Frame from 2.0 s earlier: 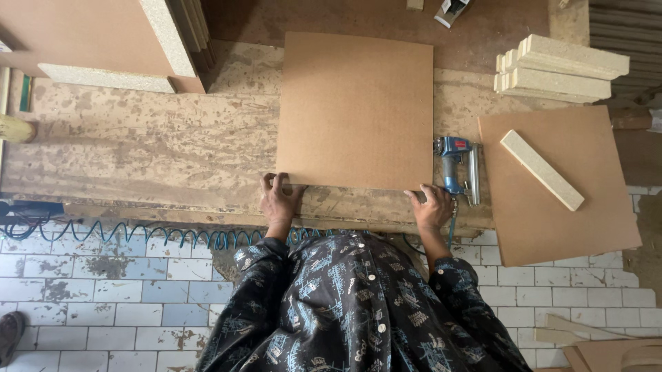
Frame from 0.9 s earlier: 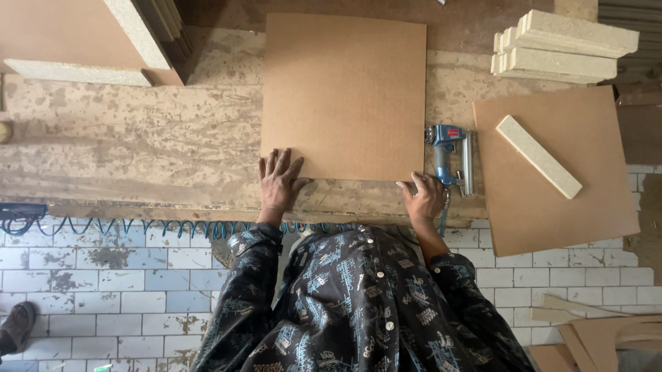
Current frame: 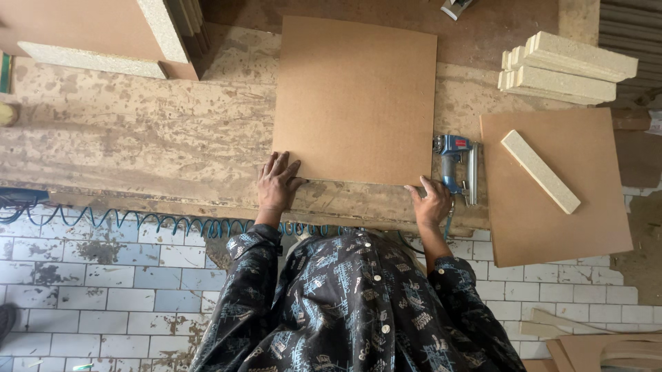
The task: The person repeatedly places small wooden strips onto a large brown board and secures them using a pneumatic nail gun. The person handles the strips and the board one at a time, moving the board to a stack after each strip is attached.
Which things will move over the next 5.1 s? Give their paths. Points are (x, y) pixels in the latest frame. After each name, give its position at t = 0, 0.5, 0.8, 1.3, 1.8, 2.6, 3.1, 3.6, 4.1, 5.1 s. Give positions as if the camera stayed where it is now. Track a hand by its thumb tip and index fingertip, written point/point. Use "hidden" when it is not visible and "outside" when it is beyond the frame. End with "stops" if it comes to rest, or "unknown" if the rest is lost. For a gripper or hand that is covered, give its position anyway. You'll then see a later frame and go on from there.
large brown board: (356, 100) (356, 99) (355, 99) (355, 98) (348, 104) (349, 103) (350, 100) (356, 102) (357, 100) (331, 91)
blue pneumatic nail gun: (455, 161) (455, 161) (455, 161) (455, 161) (452, 157) (369, 181) (393, 184) (461, 161) (459, 163) (477, 158)
pale wooden strip: (541, 172) (541, 172) (541, 172) (541, 172) (541, 172) (541, 172) (541, 172) (541, 172) (541, 172) (396, 196)
left hand: (305, 180)/(298, 162) (304, 178)/(293, 158) (305, 178)/(293, 158) (359, 187)/(354, 161) (351, 184)/(352, 164) (350, 189)/(352, 160) (349, 188)/(353, 159) (314, 158)/(287, 137) (286, 130)/(287, 148) (329, 170)/(333, 178)
right hand: (407, 187)/(424, 178) (407, 187)/(424, 177) (407, 186)/(423, 177) (407, 185)/(424, 176) (437, 180)/(461, 159) (376, 201)/(380, 188) (398, 201)/(402, 191) (449, 180)/(466, 169) (439, 177)/(459, 161) (422, 197)/(418, 191)

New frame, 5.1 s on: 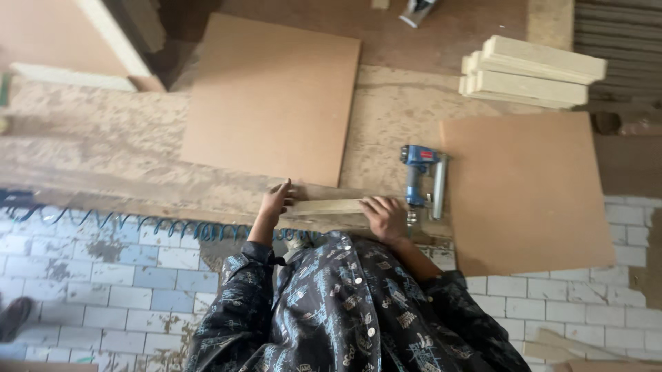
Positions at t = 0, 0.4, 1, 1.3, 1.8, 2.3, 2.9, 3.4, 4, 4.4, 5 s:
large brown board: (272, 99) (272, 99) (267, 95) (278, 94) (288, 109) (291, 114) (286, 120) (290, 116) (292, 117) (288, 116) (275, 122)
pale wooden strip: (331, 207) (270, 205) (264, 192) (264, 192) (264, 192) (264, 192) (265, 202) (272, 200) (271, 200) (267, 198) hidden
left hand: (286, 180)/(292, 187) (242, 196)/(238, 189) (205, 156)/(193, 145) (224, 174)/(216, 159) (243, 185)/(228, 168) (241, 198)/(223, 165) (240, 195)/(220, 168) (244, 192)/(223, 170) (243, 194)/(223, 171) (242, 193)/(222, 172) (271, 205)/(262, 170)
right hand: (368, 208)/(364, 202) (303, 214)/(299, 201) (342, 188)/(346, 169) (359, 198)/(362, 175) (374, 167)/(393, 150) (368, 198)/(379, 179) (349, 209)/(366, 192) (351, 210)/(366, 194) (351, 209)/(368, 194) (348, 207)/(365, 193) (405, 185)/(435, 162)

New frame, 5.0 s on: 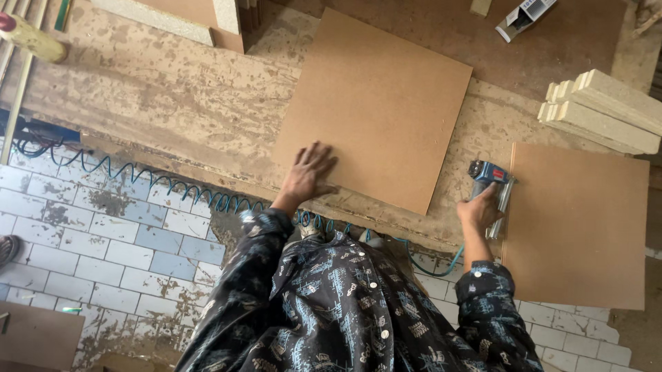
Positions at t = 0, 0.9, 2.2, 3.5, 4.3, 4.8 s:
large brown board: (372, 112) (359, 110) (383, 104) (393, 92) (382, 92) (367, 95)
blue pneumatic nail gun: (488, 186) (367, 194) (479, 169) stops
pale wooden strip: (627, 99) (627, 99) (627, 99) (635, 121) (534, 220) (356, 198)
left hand: (337, 192)/(334, 155) (339, 194)/(339, 159) (318, 115)/(318, 131) (382, 181)/(385, 197) (387, 173)/(392, 183) (298, 181)/(298, 176)
right hand: (463, 198)/(500, 182) (370, 212)/(377, 208) (414, 200)/(437, 189) (608, 142)/(630, 121) (510, 225)/(500, 224) (369, 207)/(368, 184)

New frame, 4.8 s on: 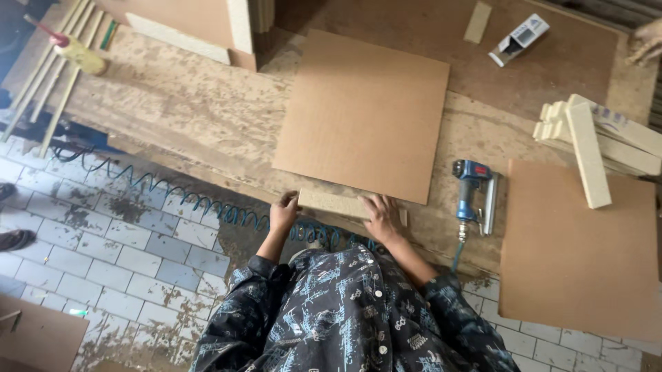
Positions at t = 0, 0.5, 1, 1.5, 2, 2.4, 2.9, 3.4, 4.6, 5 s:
large brown board: (362, 116) (362, 116) (360, 108) (361, 109) (360, 109) (361, 110) (362, 109) (365, 109) (350, 108) (350, 106)
blue pneumatic nail gun: (473, 188) (473, 188) (473, 188) (473, 188) (473, 188) (473, 188) (473, 188) (473, 188) (463, 177) (427, 196)
pale wooden strip: (350, 207) (356, 197) (350, 191) (352, 186) (354, 185) (354, 186) (355, 186) hidden hidden hidden
left hand: (299, 194)/(299, 189) (303, 194)/(304, 176) (306, 186)/(296, 163) (306, 183)/(298, 165) (305, 178)/(297, 166) (304, 178)/(299, 166) (306, 177)/(300, 167) (306, 177)/(301, 168) (343, 181)/(350, 165) (340, 185)/(349, 164)
right hand: (364, 219)/(363, 196) (392, 219)/(409, 201) (402, 215)/(419, 191) (405, 203)/(420, 189) (406, 200)/(419, 189) (407, 201)/(421, 190) (408, 200)/(420, 190) (410, 201)/(422, 190) (448, 201)/(475, 181) (420, 213)/(426, 204)

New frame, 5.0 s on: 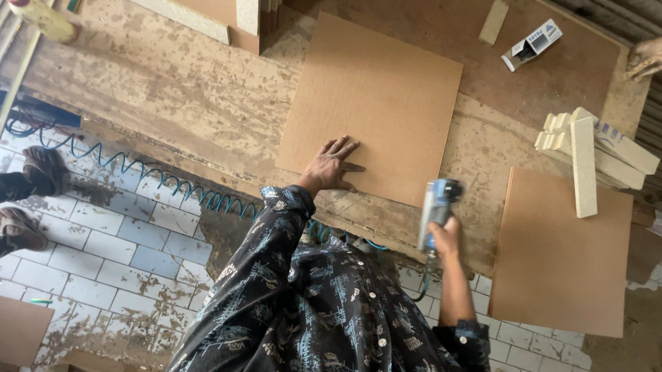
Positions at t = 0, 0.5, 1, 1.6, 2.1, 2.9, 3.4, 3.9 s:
large brown board: (370, 111) (365, 110) (367, 110) (369, 117) (374, 125) (232, 209) outside hidden
blue pneumatic nail gun: (439, 209) (370, 196) (398, 203) (476, 192) (481, 226) stops
left hand: (352, 193)/(362, 170) (349, 195)/(360, 172) (351, 194)/(362, 171) (352, 207)/(350, 184) (331, 178)/(323, 183) (180, 245)/(191, 232) outside unknown
right hand: (428, 223)/(433, 214) (370, 216)/(373, 208) (395, 223)/(393, 211) (456, 207)/(481, 195) (428, 200)/(431, 198) (376, 276)/(360, 260) (391, 271)/(385, 257) (460, 317)/(469, 323)

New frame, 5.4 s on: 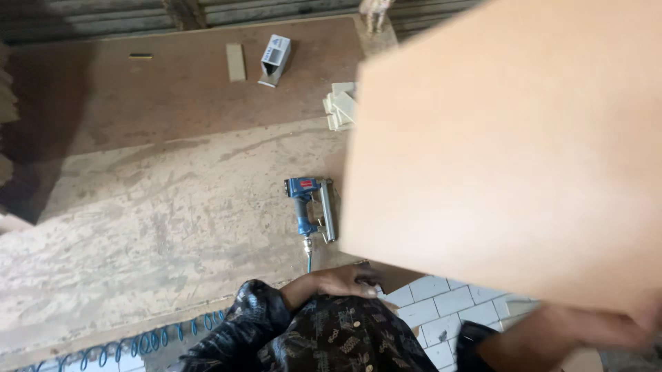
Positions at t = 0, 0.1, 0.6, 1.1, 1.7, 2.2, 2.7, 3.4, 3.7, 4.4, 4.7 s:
pale wooden strip: (345, 105) (352, 110) (377, 127) (300, 196) (240, 265) (240, 265) (237, 269) (237, 268) (238, 268) hidden hidden
large brown board: hidden (409, 122) (181, 195) (171, 198) (153, 212) (145, 223) (140, 229) (143, 226) (144, 224) (137, 232) (132, 235)
left hand: (372, 292)/(380, 279) (345, 270)/(367, 247) (202, 248)/(203, 243) (197, 247)/(217, 258) (155, 293)/(140, 287) (166, 300)/(133, 289) (180, 297)/(136, 296) (173, 296)/(141, 296) (174, 295)/(142, 295) (172, 297)/(132, 296) (209, 295)/(186, 262)

